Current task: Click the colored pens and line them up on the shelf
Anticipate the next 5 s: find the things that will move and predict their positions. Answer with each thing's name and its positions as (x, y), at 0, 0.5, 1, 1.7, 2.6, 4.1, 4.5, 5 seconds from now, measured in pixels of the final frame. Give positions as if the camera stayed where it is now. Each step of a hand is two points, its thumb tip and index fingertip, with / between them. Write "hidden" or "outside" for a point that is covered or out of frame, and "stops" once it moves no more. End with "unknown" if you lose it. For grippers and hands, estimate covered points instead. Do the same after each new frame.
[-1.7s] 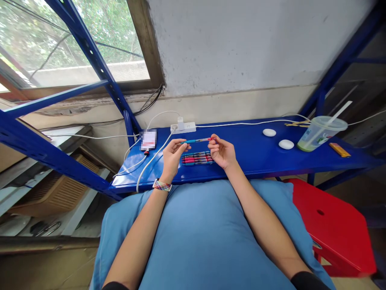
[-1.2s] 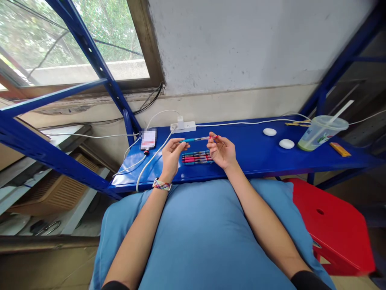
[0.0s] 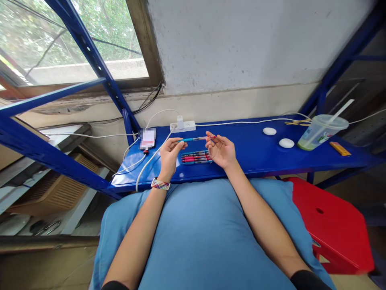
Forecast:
blue pen with red clicker: (196, 139) (196, 140) (194, 150) (195, 157) stops
blue pen with blue clicker: (197, 155) (197, 155) (197, 155) (197, 155) (194, 162) (197, 147) stops
left hand: (185, 141)/(183, 140) (186, 144)/(185, 142) (183, 151)/(187, 148) (184, 144)/(187, 140) (182, 150)/(186, 151) (190, 151)/(191, 148) (188, 148)/(189, 154) (187, 145)/(188, 154)
right hand: (214, 137)/(210, 133) (213, 137)/(208, 135) (207, 148)/(203, 148) (207, 145)/(201, 140) (204, 160)/(201, 164) (207, 143)/(207, 144) stops

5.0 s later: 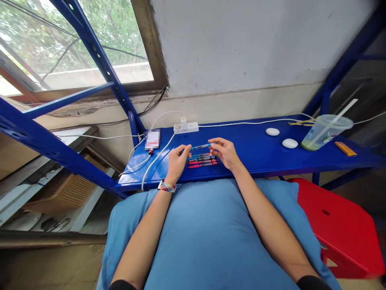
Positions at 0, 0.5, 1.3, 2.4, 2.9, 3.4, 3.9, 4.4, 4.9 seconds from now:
left hand: (191, 145)/(192, 154) (191, 145)/(191, 148) (186, 145)/(185, 142) (185, 143)/(186, 150) (192, 146)/(191, 145) (191, 147)/(189, 142) (193, 147)/(191, 148) (191, 145)/(190, 143) (193, 146)/(192, 144)
right hand: (210, 144)/(209, 143) (213, 142)/(212, 141) (219, 140)/(219, 139) (219, 140)/(219, 139) (212, 143)/(212, 142) (211, 144)/(210, 143) (211, 145)/(211, 144) (218, 140)/(210, 138) (218, 142)/(214, 137)

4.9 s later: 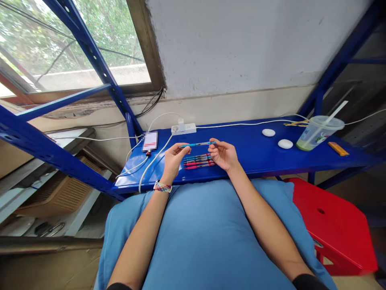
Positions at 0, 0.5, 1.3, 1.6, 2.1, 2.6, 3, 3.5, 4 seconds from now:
blue pen with blue clicker: (198, 144) (198, 144) (199, 143) (199, 143) (200, 143) (199, 144) (199, 144) (197, 148) (197, 154)
left hand: (190, 147)/(189, 146) (191, 148)/(189, 146) (191, 147)/(190, 146) (191, 147)/(189, 147) (191, 147)/(190, 147) (191, 147)/(189, 147) (190, 147)/(189, 147) (190, 151)/(189, 149) (186, 155)/(190, 154)
right hand: (215, 143)/(212, 138) (216, 143)/(212, 138) (215, 142)/(213, 137) (216, 140)/(213, 137) (217, 140)/(214, 137) (216, 142)/(213, 137) (215, 141)/(213, 138) (209, 147)/(206, 145) (210, 151)/(205, 152)

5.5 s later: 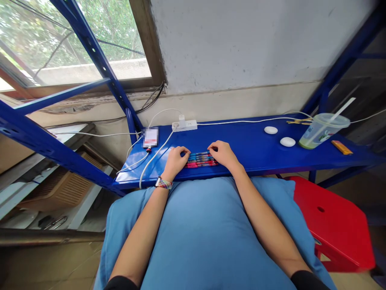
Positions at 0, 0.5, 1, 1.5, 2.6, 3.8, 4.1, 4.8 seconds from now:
pink-red click pen: (200, 162) (200, 162) (200, 162) (196, 164) (198, 144) (198, 143) (197, 143) (199, 140)
left hand: (187, 154)/(191, 155) (188, 153)/(192, 155) (187, 152)/(191, 154) (187, 152)/(192, 155) (190, 145)/(192, 147) (188, 142)/(188, 151) (182, 139)/(182, 156) (185, 142)/(183, 141)
right hand: (211, 149)/(207, 151) (210, 150)/(206, 153) (202, 162)/(201, 164) (203, 168)/(202, 168) (208, 140)/(207, 142) (210, 138)/(209, 139) (210, 139)/(209, 139) (216, 136)/(216, 136)

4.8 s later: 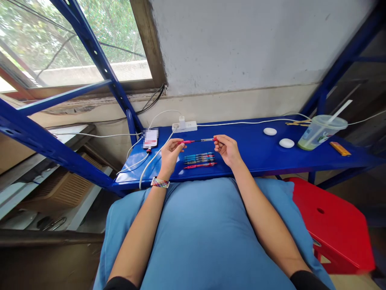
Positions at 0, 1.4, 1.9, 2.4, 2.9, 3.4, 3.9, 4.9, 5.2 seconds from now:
left hand: (185, 143)/(183, 142) (183, 142)/(182, 144) (187, 142)/(185, 152) (188, 144)/(187, 140) (192, 147)/(191, 145) (192, 146)/(191, 145) stops
right hand: (216, 137)/(216, 138) (220, 135)/(220, 136) (209, 140)/(208, 141) (209, 140)/(209, 141) (210, 139)/(209, 141) (209, 139)/(209, 141) (215, 137)/(211, 136) stops

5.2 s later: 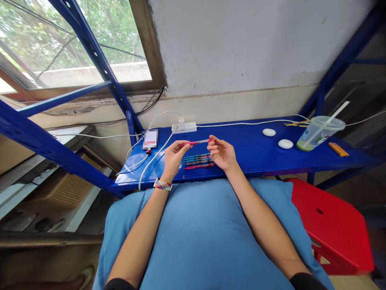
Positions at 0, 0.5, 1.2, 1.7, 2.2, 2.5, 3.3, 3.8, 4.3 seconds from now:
pink-red click pen: (199, 142) (199, 143) (200, 143) (200, 142) (200, 142) (200, 141) (199, 153) stops
left hand: (191, 144)/(190, 143) (192, 145)/(191, 144) (192, 146)/(191, 144) (192, 146)/(191, 144) (192, 146)/(191, 145) (192, 145)/(190, 145) (190, 154)/(193, 155) (188, 155)/(193, 155) (187, 155)/(192, 156)
right hand: (215, 139)/(211, 136) (216, 140)/(214, 136) (216, 141)/(215, 137) (217, 140)/(214, 136) (217, 139)/(213, 136) (216, 139)/(211, 134) (209, 151)/(205, 152) stops

